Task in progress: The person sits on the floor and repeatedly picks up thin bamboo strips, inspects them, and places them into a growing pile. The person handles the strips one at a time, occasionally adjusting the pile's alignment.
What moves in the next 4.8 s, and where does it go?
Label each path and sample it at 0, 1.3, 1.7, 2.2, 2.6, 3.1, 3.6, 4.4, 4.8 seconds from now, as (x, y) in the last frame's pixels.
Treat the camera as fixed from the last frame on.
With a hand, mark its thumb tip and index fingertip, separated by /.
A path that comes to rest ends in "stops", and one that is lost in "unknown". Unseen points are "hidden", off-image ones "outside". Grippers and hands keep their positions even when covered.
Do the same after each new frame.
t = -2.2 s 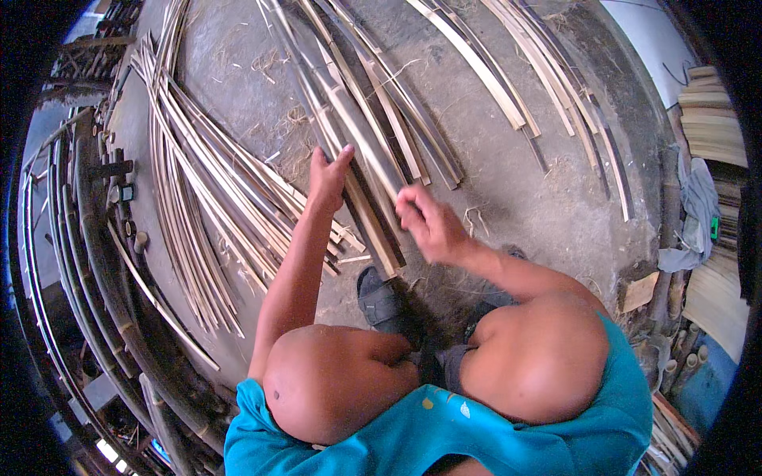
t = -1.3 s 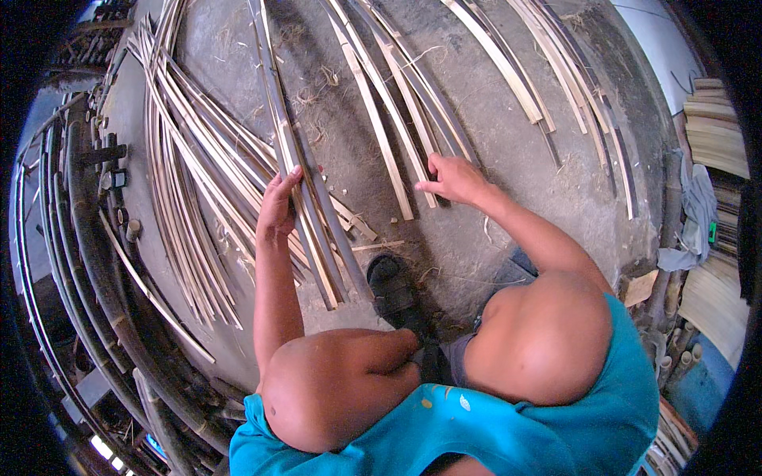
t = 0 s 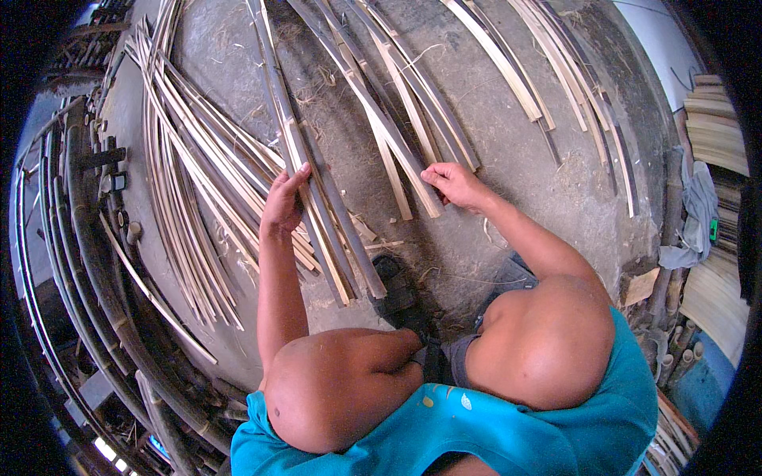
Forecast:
grey-backed bamboo strip: (364, 98) (379, 88) (379, 85) (384, 86) (390, 86) (393, 83) (396, 102) stops
brown bamboo strip: (435, 89) (435, 89) (435, 89) (435, 89) (435, 89) (435, 89) (430, 89) (420, 97) (404, 92)
right hand: (423, 175)/(425, 187) (424, 187)/(413, 185) (427, 181)/(414, 182) (431, 177)/(420, 182) (439, 175)/(420, 174) (448, 199)/(423, 170) (464, 175)/(472, 173) (455, 195)/(462, 177) (451, 201)/(448, 191)

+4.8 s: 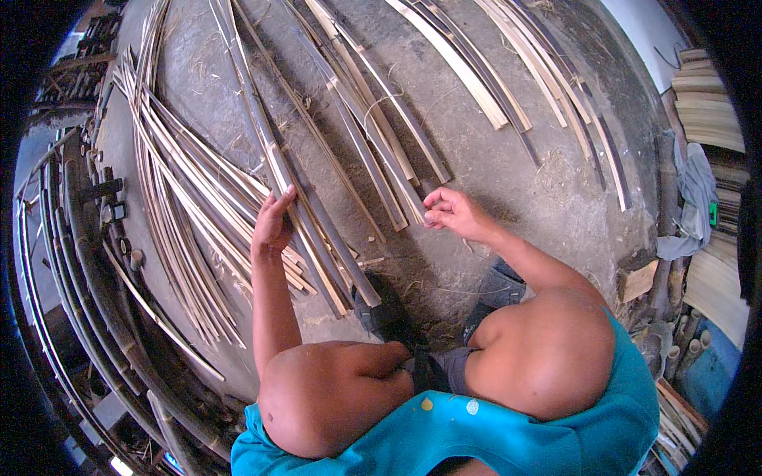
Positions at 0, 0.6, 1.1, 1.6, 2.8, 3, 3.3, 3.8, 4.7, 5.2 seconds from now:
bundle of bamboo strips: (274, 157) (273, 156) (270, 143) (265, 141) (267, 123) (265, 120) (268, 112) (269, 129) (287, 119) (298, 129)
wide pale bamboo strip: (452, 57) (452, 57) (452, 57) (401, 52) (416, 58) stops
long dark bamboo strip: (489, 83) (489, 83) (489, 83) (489, 83) (449, 45) (439, 45) (438, 45) (438, 45) (414, 36) (361, 42)
two-tone bamboo strip: (481, 62) (481, 62) (481, 62) (481, 62) (481, 62) (481, 62) (452, 12) (472, 55) (478, 79) (478, 79)
left hand: (291, 188)/(296, 184) (290, 188)/(299, 183) (292, 188)/(298, 183) (290, 187)/(297, 181) (296, 185)/(300, 180) (297, 185)/(299, 181) (300, 179)/(303, 174) (294, 183)/(300, 178) (315, 171)/(318, 169) (323, 164)/(325, 163)
right hand: (429, 214)/(425, 204) (431, 185)/(437, 175) (464, 150)/(475, 134) (473, 151)/(476, 152) (498, 131)/(510, 113) (492, 133)/(503, 120) (515, 120)/(515, 115) (525, 143)/(522, 142) (486, 143)/(487, 142) (442, 171)/(434, 138)

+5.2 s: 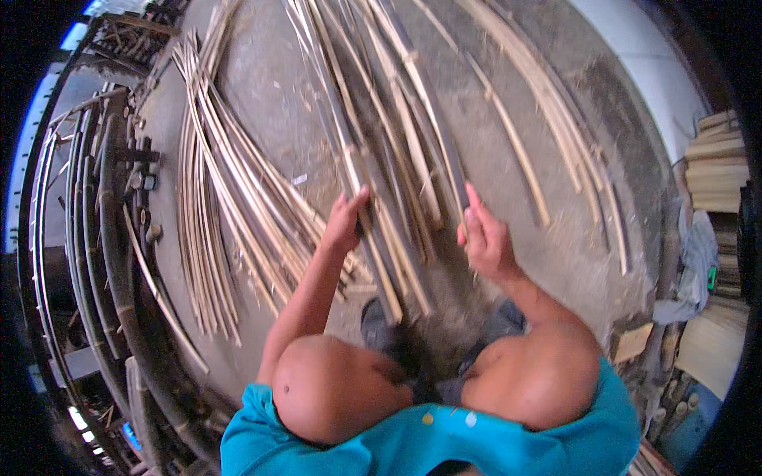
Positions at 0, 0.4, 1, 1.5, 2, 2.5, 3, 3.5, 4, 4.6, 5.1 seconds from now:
bundle of bamboo strips: (350, 152) (365, 164) (363, 163) (367, 167) (375, 171) (357, 132) (356, 164) (304, 141) stops
long dark bamboo strip: (424, 89) (403, 160) (402, 168) (407, 175) (407, 175) hidden hidden hidden hidden hidden hidden
long split bamboo strip: hidden hidden hidden hidden (353, 179) (286, 137) (260, 204) (258, 190) (269, 190) (280, 191) (282, 190)
left hand: (365, 189)/(366, 189) (368, 183)/(371, 181) (365, 184)/(369, 182) (374, 182)/(377, 183) (361, 181)/(375, 186) (305, 194)/(320, 196) (268, 264)/(282, 266) (295, 322)/(302, 323) (302, 348)/(298, 341) (301, 255)/(304, 253) (293, 266)/(308, 268)
right hand: (471, 213)/(469, 184) (444, 245)/(439, 224) (437, 265)/(432, 241) (437, 240)/(435, 228) (407, 243)/(401, 245) (402, 251)/(408, 253) (395, 286)/(417, 281) (281, 180)/(291, 166) (277, 209)/(286, 198) (293, 235)/(291, 233) (286, 219)/(295, 218)

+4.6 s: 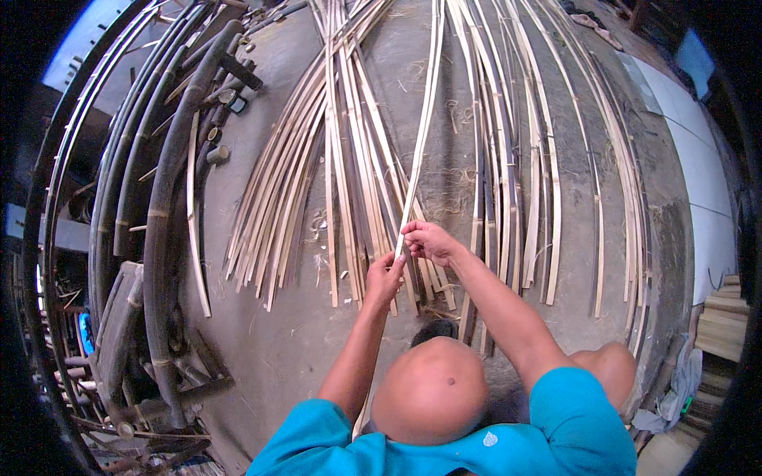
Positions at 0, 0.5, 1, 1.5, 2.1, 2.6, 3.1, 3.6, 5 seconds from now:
long split bamboo strip: (412, 190) (420, 192) (397, 199) (402, 194) (399, 200) (395, 208) (407, 185) (413, 178) (406, 192)
left hand: (404, 257)/(402, 256) (402, 265)/(410, 272) (393, 266)/(387, 254) (395, 262)/(388, 252) (399, 269)/(395, 255) (388, 268)/(385, 255) (394, 276)/(391, 260) (399, 267)/(399, 254) (394, 257)/(399, 254)
right hand: (407, 236)/(405, 233) (411, 219)/(415, 221) (393, 231)/(398, 233) (392, 254)/(402, 253) (390, 253)/(391, 251) (402, 241)/(399, 252) (403, 248)/(410, 254) (405, 228)/(408, 232) (472, 181)/(467, 181)

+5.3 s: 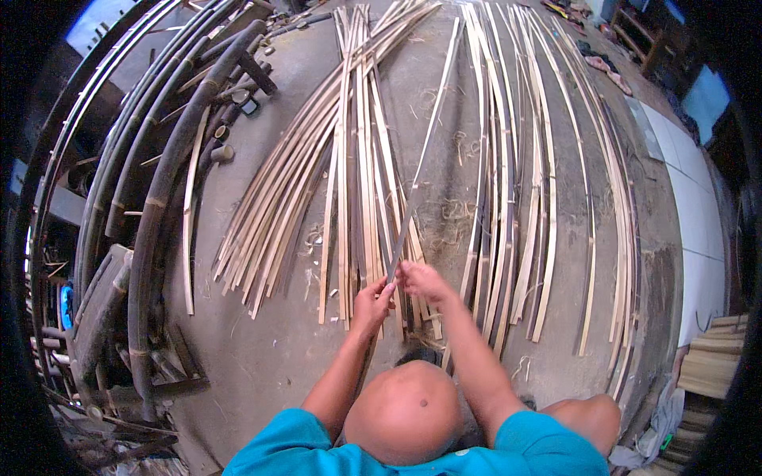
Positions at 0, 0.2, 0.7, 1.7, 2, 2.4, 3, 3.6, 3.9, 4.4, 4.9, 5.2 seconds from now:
long split bamboo strip: (406, 220) (399, 217) (405, 214) (400, 203) (398, 200) (428, 199) (387, 174) (302, 154) (305, 114) (291, 151) (296, 163) (276, 162)
left hand: (396, 284)/(395, 276) (379, 288)/(376, 280) (296, 229)/(300, 241) (378, 316)/(378, 322) (327, 282)/(338, 282) (350, 196)/(354, 208) (384, 202)/(380, 193) (305, 160)/(304, 158) (309, 99)/(299, 82) (263, 229)/(254, 218) (252, 253)/(246, 250) (234, 247)/(233, 234)
right hand: (407, 264)/(400, 268) (383, 267)/(376, 273) (389, 264)/(383, 272) (382, 269)/(383, 280) (382, 248)/(378, 259) (410, 250)/(402, 259) (366, 269)/(363, 271) (394, 264)/(390, 267) (404, 265)/(403, 267) (571, 289)/(575, 288) (560, 301)/(563, 297) (559, 312)/(563, 308)

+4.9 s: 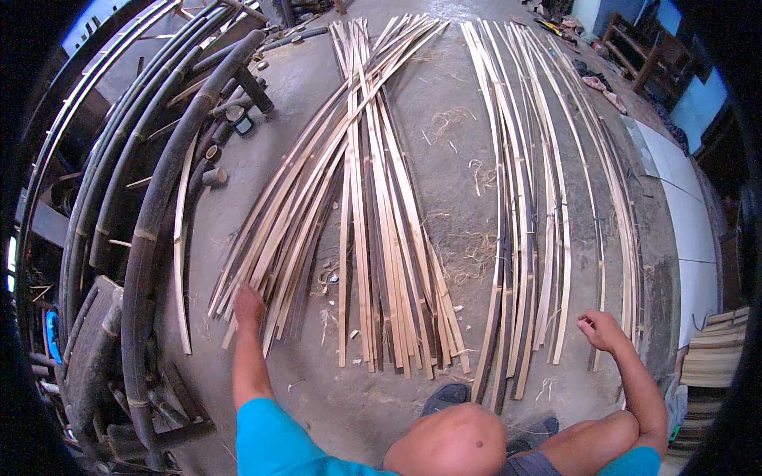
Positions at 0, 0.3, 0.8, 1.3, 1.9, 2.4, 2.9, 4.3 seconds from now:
long split bamboo strip: (300, 190) (281, 190) (287, 177) hidden hidden hidden hidden hidden
grey and cream bamboo strip: (499, 226) (499, 226) (499, 226) (499, 226) (509, 295) (502, 283) (461, 282) (456, 279)
left hand: (256, 290)/(248, 286) (237, 285)/(235, 271) (239, 262)/(239, 248) (295, 253)/(287, 228) (489, 338)/(472, 328) (468, 327)/(461, 331) (425, 376)/(415, 379) (416, 361)/(418, 364)
right hand: (582, 326)/(582, 321) (579, 335)/(580, 330) (582, 328)/(584, 323) (558, 366)/(556, 364) (504, 384)/(502, 386) (544, 340)/(544, 337) (443, 243)/(446, 247) (406, 387)/(408, 382)

